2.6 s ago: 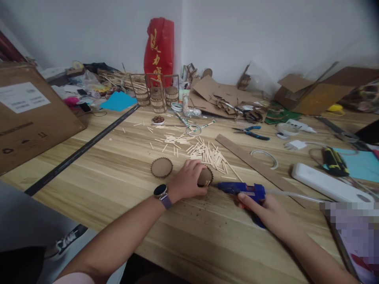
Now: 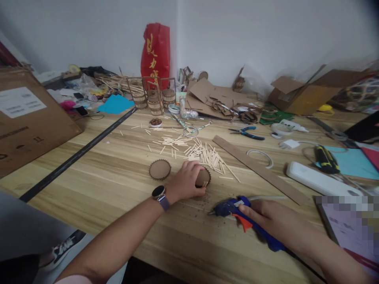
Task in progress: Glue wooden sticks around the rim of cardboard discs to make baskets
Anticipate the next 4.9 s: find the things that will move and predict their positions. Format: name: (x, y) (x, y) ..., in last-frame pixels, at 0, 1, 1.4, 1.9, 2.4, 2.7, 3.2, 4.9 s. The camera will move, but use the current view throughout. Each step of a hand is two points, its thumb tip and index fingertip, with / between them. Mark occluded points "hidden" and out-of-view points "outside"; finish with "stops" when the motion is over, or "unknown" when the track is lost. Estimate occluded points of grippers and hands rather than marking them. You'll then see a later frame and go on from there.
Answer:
blue hot glue gun: (240, 208) (240, 210) (240, 210) (240, 210) (240, 210) (240, 210) (240, 210) (258, 177)
short wooden stick: hidden (215, 168) (223, 172) (208, 183) (206, 182) (206, 182) (206, 183) hidden
right hand: (236, 204)/(253, 225) (224, 177)/(219, 177) (225, 174)/(225, 180) (213, 183)/(213, 187) (211, 183)/(210, 187) (211, 183)/(210, 187) (211, 183)/(210, 186) (261, 202)/(250, 192)

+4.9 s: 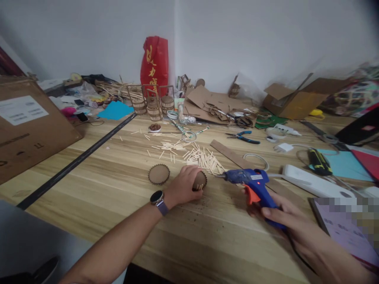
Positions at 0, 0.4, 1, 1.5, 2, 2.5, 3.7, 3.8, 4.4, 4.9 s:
blue hot glue gun: (253, 180) (259, 172) (243, 193) (236, 196) (235, 196) (234, 196) (239, 191) (241, 191) (234, 204) (234, 208)
right hand: (256, 205)/(246, 195) (254, 177)/(245, 176) (230, 197)/(233, 205) (225, 200)/(222, 201) (224, 201)/(222, 204) (224, 201)/(221, 203) (227, 194)/(228, 202) (229, 195)/(231, 206) (230, 202)/(245, 219) (221, 175)/(211, 173)

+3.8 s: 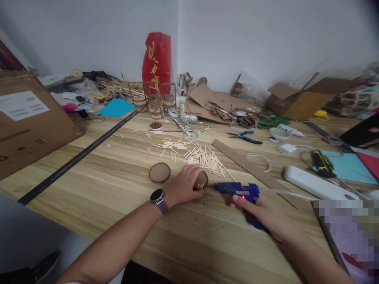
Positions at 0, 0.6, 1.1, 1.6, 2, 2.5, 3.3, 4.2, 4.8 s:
blue hot glue gun: (243, 192) (235, 204) (236, 209) (236, 209) (236, 209) (236, 209) (236, 209) (236, 209) (236, 205)
short wooden stick: hidden hidden (213, 168) (212, 171) (207, 181) (203, 185) (203, 186) (203, 185) hidden
right hand: (230, 195)/(232, 206) (231, 202)/(245, 219) (222, 175)/(212, 173) (216, 172)/(209, 172) (211, 183)/(207, 186) (208, 184)/(204, 188) (209, 186)/(205, 190) (208, 184)/(202, 182) (246, 227)/(243, 217)

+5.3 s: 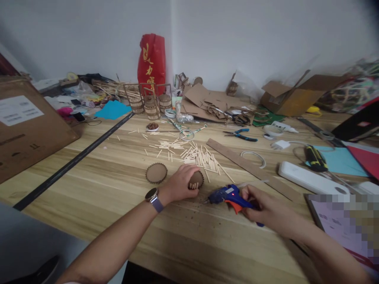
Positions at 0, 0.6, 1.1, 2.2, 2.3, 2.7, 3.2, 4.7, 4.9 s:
blue hot glue gun: (232, 195) (239, 181) (242, 189) (228, 199) (228, 199) (228, 199) (235, 189) (228, 208) (228, 208)
right hand: (243, 211)/(245, 204) (238, 195)/(245, 187) (231, 194)/(233, 202) (219, 203)/(216, 204) (219, 202)/(215, 202) (218, 202)/(216, 202) (225, 194)/(225, 203) (213, 170)/(216, 170) (219, 170)/(217, 171)

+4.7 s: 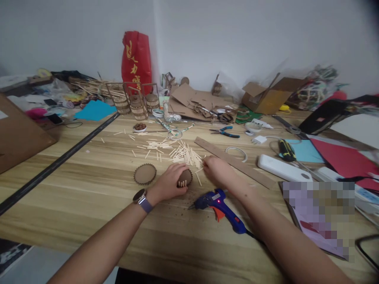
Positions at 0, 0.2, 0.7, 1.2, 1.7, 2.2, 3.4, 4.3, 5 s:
blue hot glue gun: (216, 200) (216, 200) (216, 200) (216, 200) (216, 200) (216, 200) (216, 200) (216, 197) (229, 177)
short wooden stick: (202, 166) (203, 167) (208, 161) (192, 177) (187, 182) (187, 182) (188, 182) hidden hidden
right hand: (202, 167)/(205, 167) (207, 166)/(206, 168) (210, 164)/(210, 167) (193, 174)/(195, 177) (192, 181)/(190, 185) (191, 181)/(189, 185) (192, 181)/(189, 183) (229, 213)/(225, 211) (218, 182)/(223, 189)

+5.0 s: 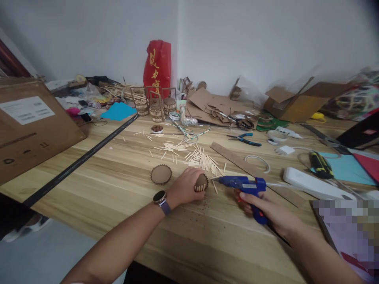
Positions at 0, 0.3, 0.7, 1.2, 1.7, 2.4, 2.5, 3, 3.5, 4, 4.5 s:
blue hot glue gun: (250, 187) (243, 194) (238, 198) (237, 197) (237, 197) (236, 198) (236, 198) (234, 209) stops
short wooden stick: hidden hidden hidden hidden hidden hidden hidden (214, 186) (214, 186) (213, 179) (215, 175)
right hand: (237, 192)/(242, 200) (230, 200)/(233, 205) (226, 203)/(225, 207) (225, 203)/(222, 204) (226, 203)/(222, 203) (226, 203)/(221, 201) (225, 202)/(220, 201) (232, 206)/(235, 228) (233, 192)/(242, 198) (219, 181)/(213, 177) (220, 177)/(217, 180)

